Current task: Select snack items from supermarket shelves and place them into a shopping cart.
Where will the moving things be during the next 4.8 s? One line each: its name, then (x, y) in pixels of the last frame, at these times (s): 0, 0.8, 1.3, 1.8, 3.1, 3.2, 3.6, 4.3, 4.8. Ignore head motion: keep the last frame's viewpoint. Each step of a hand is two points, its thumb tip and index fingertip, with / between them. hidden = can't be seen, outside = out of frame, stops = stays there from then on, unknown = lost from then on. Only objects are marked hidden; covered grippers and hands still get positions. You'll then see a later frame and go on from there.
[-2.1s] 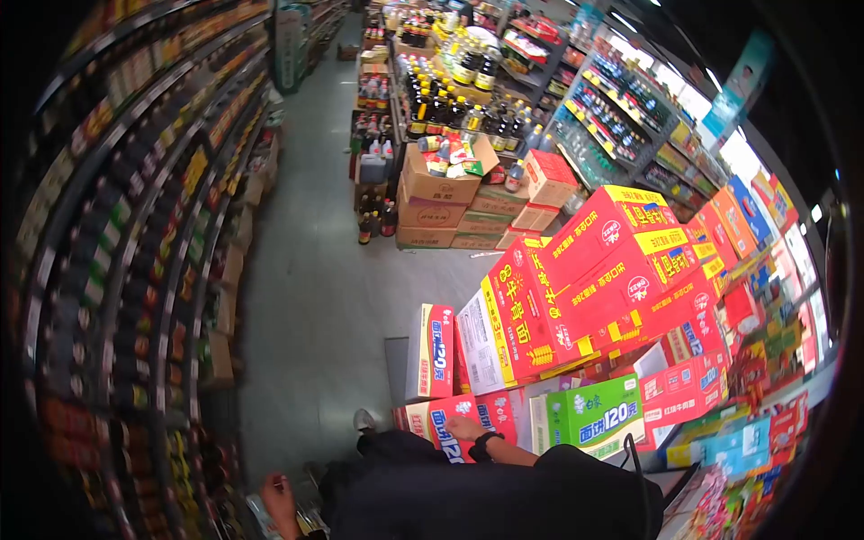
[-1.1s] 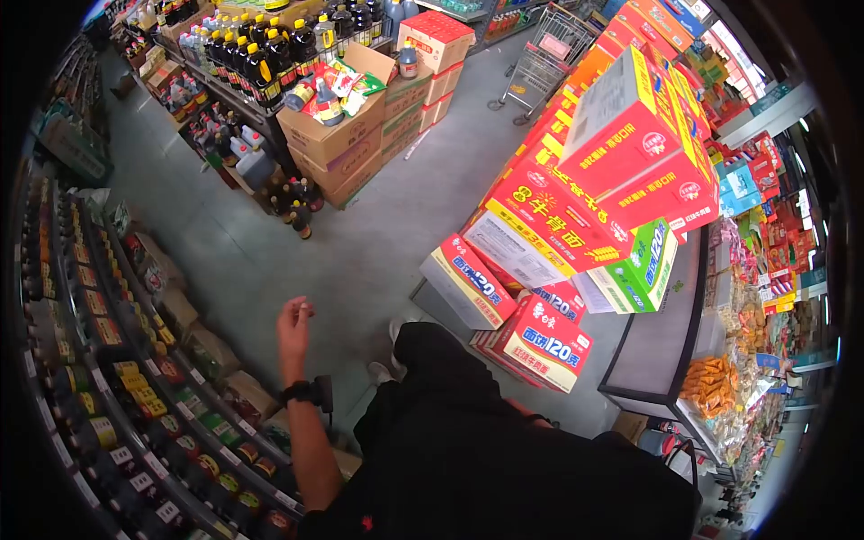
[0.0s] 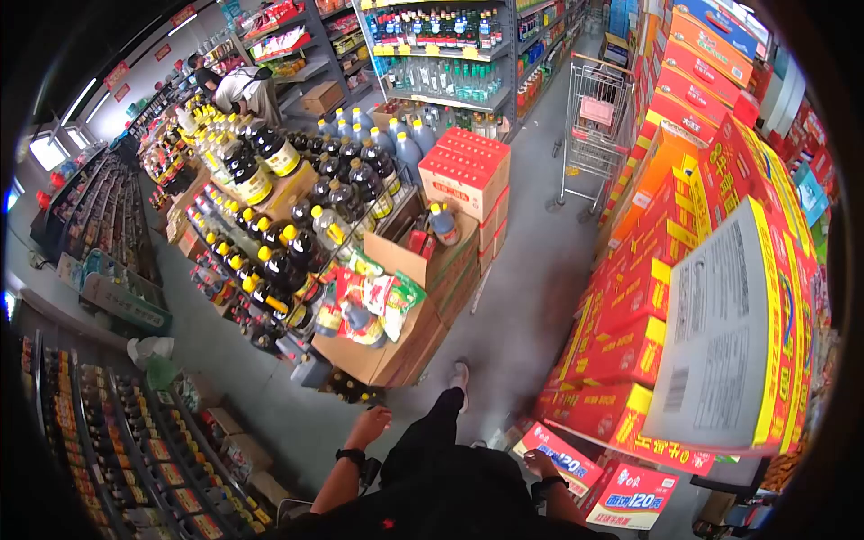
left hand: (386, 414)/(390, 414) (434, 312)/(433, 320) (459, 268)/(456, 277) (515, 222)/(514, 225) unknown
right hand: (523, 459)/(523, 457) (573, 293)/(570, 292) (584, 281)/(580, 279) (559, 342)/(559, 348) unknown

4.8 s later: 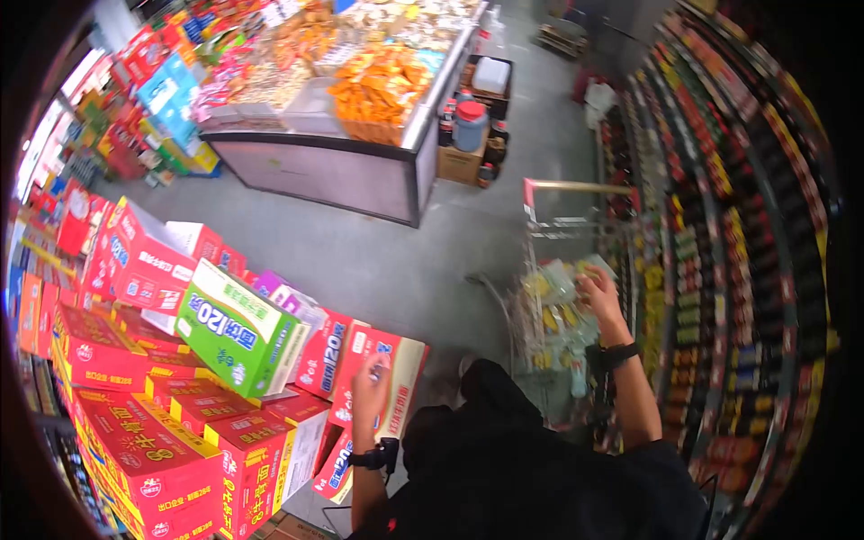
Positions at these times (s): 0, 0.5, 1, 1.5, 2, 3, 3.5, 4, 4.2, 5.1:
wire shopping cart with red-cornered handle: (574, 304) (582, 293) (601, 301) (556, 310) (481, 334) (393, 274) (357, 247) (321, 226) (308, 225) (296, 229)
left hand: (386, 367)/(386, 361) (397, 411)/(397, 407) (319, 242)/(319, 246) (281, 206)/(284, 207) (234, 167)/(236, 170) (216, 142)/(217, 146) (202, 148)/(203, 151) (191, 145)/(193, 147) (201, 124)/(205, 126) (200, 140)/(203, 142)
right hand: (584, 275)/(586, 267) (567, 181)/(566, 191) (557, 199)/(553, 205) (472, 214)/(477, 228) (419, 216)/(426, 230) (298, 164)/(299, 166) (263, 155)/(264, 154) (237, 141)/(237, 141) (226, 145)/(228, 142) (219, 150)/(220, 147)

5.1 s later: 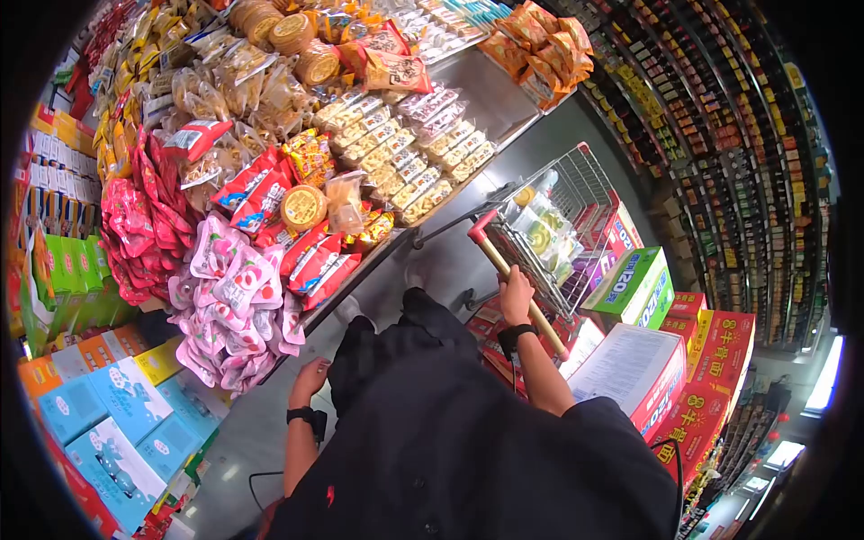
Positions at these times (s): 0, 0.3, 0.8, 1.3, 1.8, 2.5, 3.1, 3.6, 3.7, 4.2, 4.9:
wire shopping cart with red-cornered handle: (553, 232) (576, 227) (585, 217) (590, 208) (604, 204) (614, 186) (612, 173) (639, 148) (642, 145) (648, 131) (644, 92)
left hand: (327, 367)/(326, 361) (344, 374)/(341, 374) (340, 332)/(336, 331) (334, 357)/(326, 356) (336, 351)/(327, 348) (369, 329)/(362, 330) (437, 225)/(432, 218) (535, 158)/(527, 154) (549, 151)/(541, 146) (571, 127)/(565, 124) (629, 90)/(627, 91)
right hand: (502, 283)/(512, 274) (513, 286)/(521, 275) (524, 272)/(530, 264) (534, 252)/(541, 241) (549, 228)/(557, 223) (553, 222)/(561, 217) (559, 202)/(567, 201) (584, 157)/(588, 160) (587, 153)/(591, 156) (604, 145)/(608, 147) (625, 140)/(627, 137)

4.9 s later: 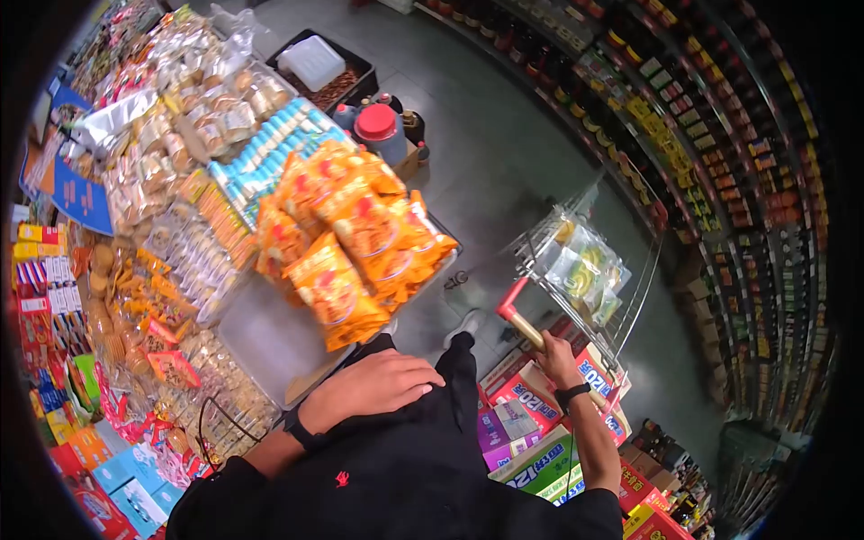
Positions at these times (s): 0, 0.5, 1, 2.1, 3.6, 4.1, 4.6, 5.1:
wire shopping cart with red-cornered handle: (587, 270) (595, 202) (561, 116) (475, 29) (447, 7) stops
bunch of blue-and-yellow biscuit stick packs: hidden hidden hidden hidden (329, 129) (380, 62) (479, 37) (491, 0)
left hand: (428, 392)/(437, 382) (574, 309)/(578, 299) (577, 197)/(575, 187) (501, 131)/(477, 130) (346, 126)/(332, 152) (384, 62)/(380, 70) (468, 58)/(459, 60) (472, 150)/(469, 157)
right hand: (535, 351)/(543, 341) (582, 305)/(583, 296) (591, 204)/(590, 194) (531, 56)/(527, 49) (335, 116)/(318, 120) (393, 56)/(379, 58) (485, 33)/(481, 30) outside/(498, 1)

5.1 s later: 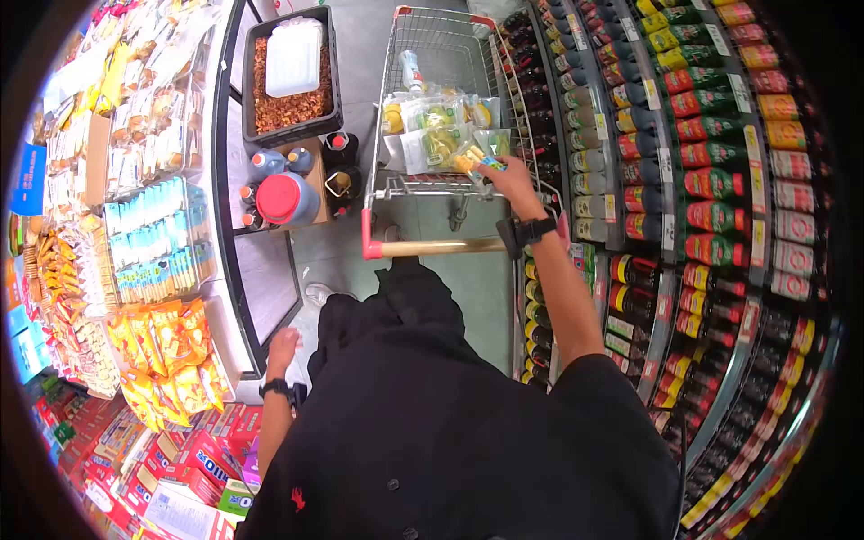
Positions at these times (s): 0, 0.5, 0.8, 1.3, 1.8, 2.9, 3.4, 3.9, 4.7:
bunch of blue-and-yellow biscuit stick packs: (477, 163) (481, 106) (471, 107) (461, 106) stops
left hand: (296, 334)/(296, 331) (320, 420)/(318, 415) (341, 426)/(341, 423) (320, 373)/(322, 370) (207, 313)/(201, 308) (220, 370)/(216, 365) (225, 370)/(219, 365) (223, 370)/(219, 362) (187, 345)/(181, 333)
right hand: (476, 168)/(489, 166) (481, 108)/(486, 109) (465, 113)/(474, 113) (434, 96)/(432, 83) (200, 247)/(179, 245) (150, 280)/(145, 284) (151, 280)/(146, 282) stops

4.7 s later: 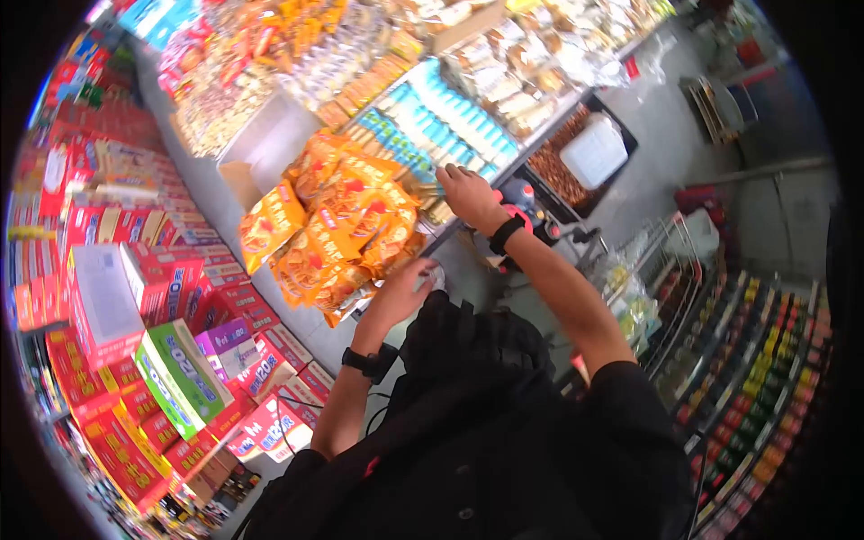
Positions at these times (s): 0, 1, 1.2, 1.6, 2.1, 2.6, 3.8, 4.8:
bunch of blue-and-yellow biscuit stick packs: (435, 200) (657, 347) (662, 340) (649, 327) (671, 327) stops
bunch of blue-and-yellow biscuit stick packs: hidden hidden hidden hidden hidden hidden (477, 180) (650, 332)
left hand: (433, 281)/(434, 264) (643, 341)/(644, 330) (630, 330)/(631, 321) (584, 328)/(584, 316) (584, 341)/(579, 326) (505, 264)/(489, 242) (473, 193)/(452, 178) (651, 329)/(645, 317)
right hand: (447, 193)/(441, 177) (654, 351)/(652, 349) (661, 340)/(657, 344) (648, 326)/(647, 330) (669, 324)/(673, 320) (607, 277)/(608, 257) (481, 194)/(494, 179) (651, 335)/(645, 338)

